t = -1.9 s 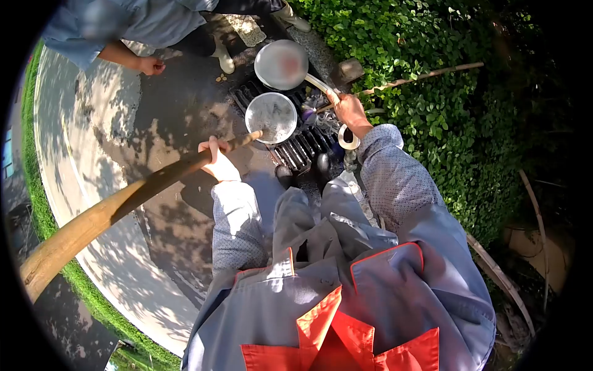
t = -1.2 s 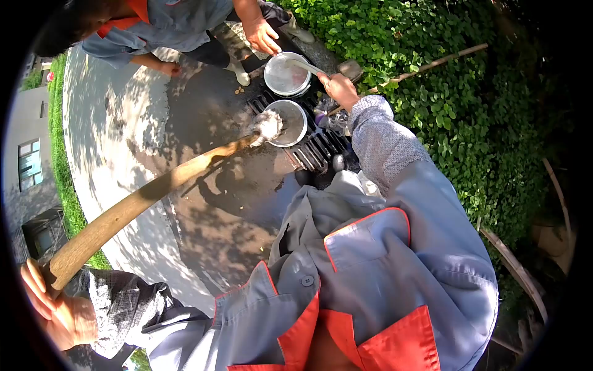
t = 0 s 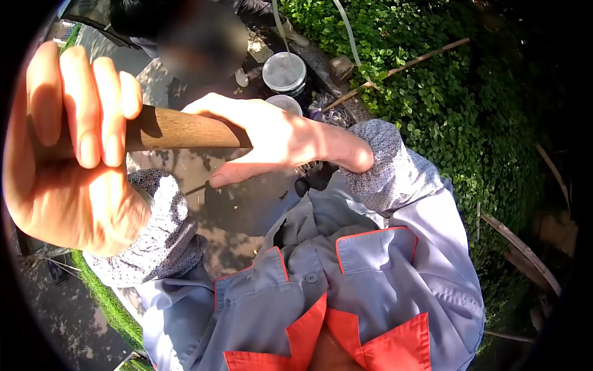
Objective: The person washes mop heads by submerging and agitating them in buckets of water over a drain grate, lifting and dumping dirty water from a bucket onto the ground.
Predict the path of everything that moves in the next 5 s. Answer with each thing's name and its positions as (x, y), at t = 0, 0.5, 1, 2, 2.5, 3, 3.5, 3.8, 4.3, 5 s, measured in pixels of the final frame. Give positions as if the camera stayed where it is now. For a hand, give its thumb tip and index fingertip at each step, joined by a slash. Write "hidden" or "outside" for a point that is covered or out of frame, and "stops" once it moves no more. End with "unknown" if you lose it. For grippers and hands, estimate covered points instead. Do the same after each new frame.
wooden-handled white string mop: (181, 129) (231, 255) (345, 134) (353, 156) (358, 155) (365, 165) (365, 159) (364, 158) (360, 157) (357, 130)
white bucket with yellow and blue label: (285, 105) (285, 105) (285, 105) (282, 112) (276, 137) (270, 156) (232, 154) (274, 137) (283, 124) (287, 124)
left hand: (33, 99)/(48, 129) (25, 167)/(36, 118) (240, 169)/(242, 166) (272, 128)/(274, 128) (269, 132)/(266, 138) (272, 143)/(261, 148) (258, 154)/(244, 149) (266, 134)/(263, 138) (274, 137)/(275, 137) (270, 188)/(272, 187)
right hand: (216, 170)/(198, 111) (217, 190)/(242, 193) (396, 109)/(393, 113) (457, 125)/(453, 140) (463, 145)/(458, 158) (477, 154)/(470, 162) (469, 151)/(462, 161) (469, 151)/(463, 160) (460, 145)/(454, 157) (392, 122)/(392, 127)

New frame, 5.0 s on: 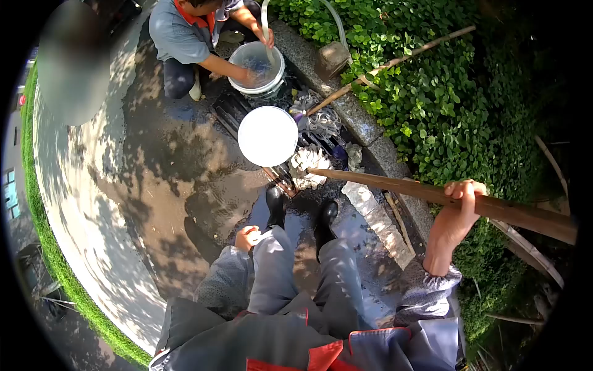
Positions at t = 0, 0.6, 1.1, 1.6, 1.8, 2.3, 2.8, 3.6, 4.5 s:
wooden-handled white string mop: (408, 187) hidden hidden (58, 140) (32, 265) (149, 112) (188, 129) (76, 235) hidden
translucent water hose: (332, 11) (332, 11) (332, 11) (332, 11) (332, 11) (332, 11) outside (345, 110) (361, 153)
left hand: (256, 231)/(257, 228) (219, 318)/(222, 314) (172, 317)/(175, 310) unknown

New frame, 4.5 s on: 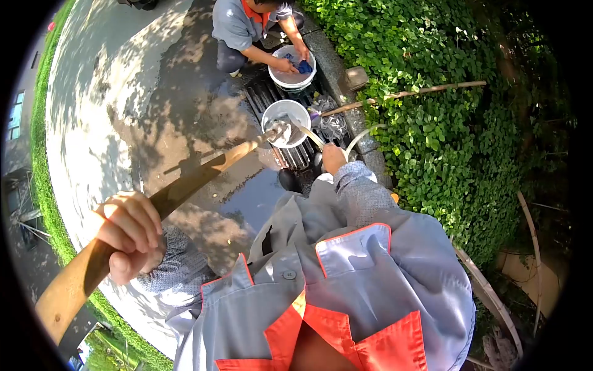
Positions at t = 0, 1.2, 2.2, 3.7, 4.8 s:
wooden-handled white string mop: (199, 176) (224, 154) (206, 254) (203, 234) (198, 206)
translucent water hose: (350, 147) (354, 139) (319, 128) stops
left hand: (116, 260)/(129, 251) (40, 235)/(60, 249) (122, 347)/(148, 345) unknown
right hand: (326, 152)/(328, 153) (330, 137)/(332, 137) (329, 136)/(331, 137) (327, 138)/(336, 140) (328, 140)/(335, 140)

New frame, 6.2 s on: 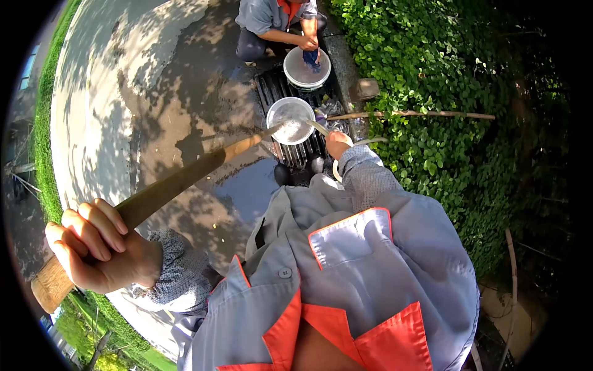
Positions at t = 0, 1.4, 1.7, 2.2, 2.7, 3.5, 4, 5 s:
wooden-handled white string mop: (199, 170) (186, 235) (203, 173) (199, 115) (206, 180) (209, 100) (219, 172) (247, 109)
translucent water hose: (323, 131) (325, 141) (325, 138) (325, 132) (327, 142) (325, 135) (328, 144) (330, 145)
right hand: (329, 140)/(331, 142) (332, 150)/(337, 151) (329, 145)/(336, 144) (332, 140)/(334, 142) (332, 151)/(337, 149) (332, 142)/(336, 143) (335, 156)/(339, 154) (336, 158)/(339, 156)

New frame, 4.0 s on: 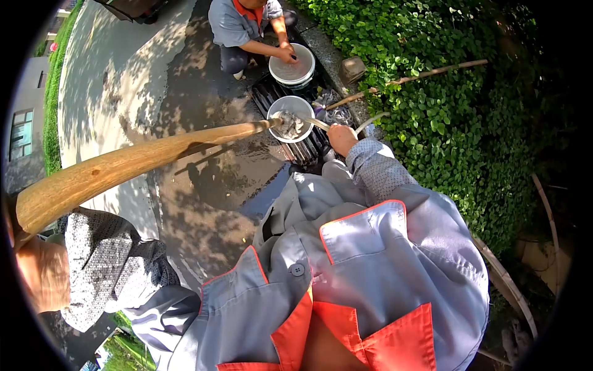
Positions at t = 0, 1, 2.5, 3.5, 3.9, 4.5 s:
wooden-handled white string mop: (185, 145) (214, 99) (185, 108) (200, 117) (202, 104) (202, 97)

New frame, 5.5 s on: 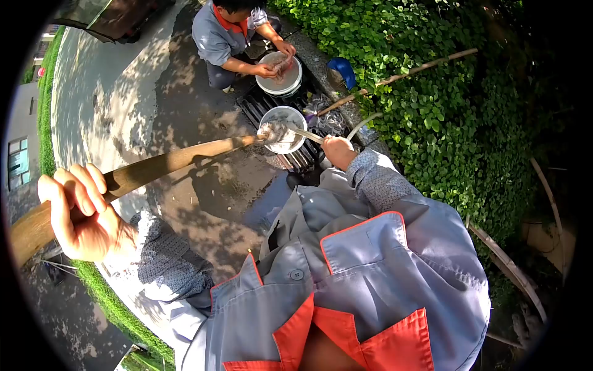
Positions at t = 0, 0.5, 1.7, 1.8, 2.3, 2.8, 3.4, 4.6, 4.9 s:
wooden-handled white string mop: (181, 159) (192, 136) (202, 130) (204, 130) (202, 146) (200, 134) (203, 133) (272, 237) (302, 245)
translucent water hose: (316, 138) (318, 136) (317, 134) (317, 133) (318, 139) (320, 137) (319, 134) (368, 170) (364, 168)
left hand: (53, 189)/(65, 208) (217, 115)/(218, 123) (216, 112)/(216, 121) (230, 110)/(230, 119) (180, 133)/(183, 147) (98, 145)/(115, 164) (228, 116)/(227, 122) unknown
right hand: (329, 147)/(330, 142) (326, 145)/(330, 139) (323, 139)/(329, 137) (324, 140)/(330, 138) (329, 148)/(331, 143) (331, 145)/(334, 143) (324, 139)/(329, 140) (375, 179)/(379, 181) (370, 177)/(375, 178)

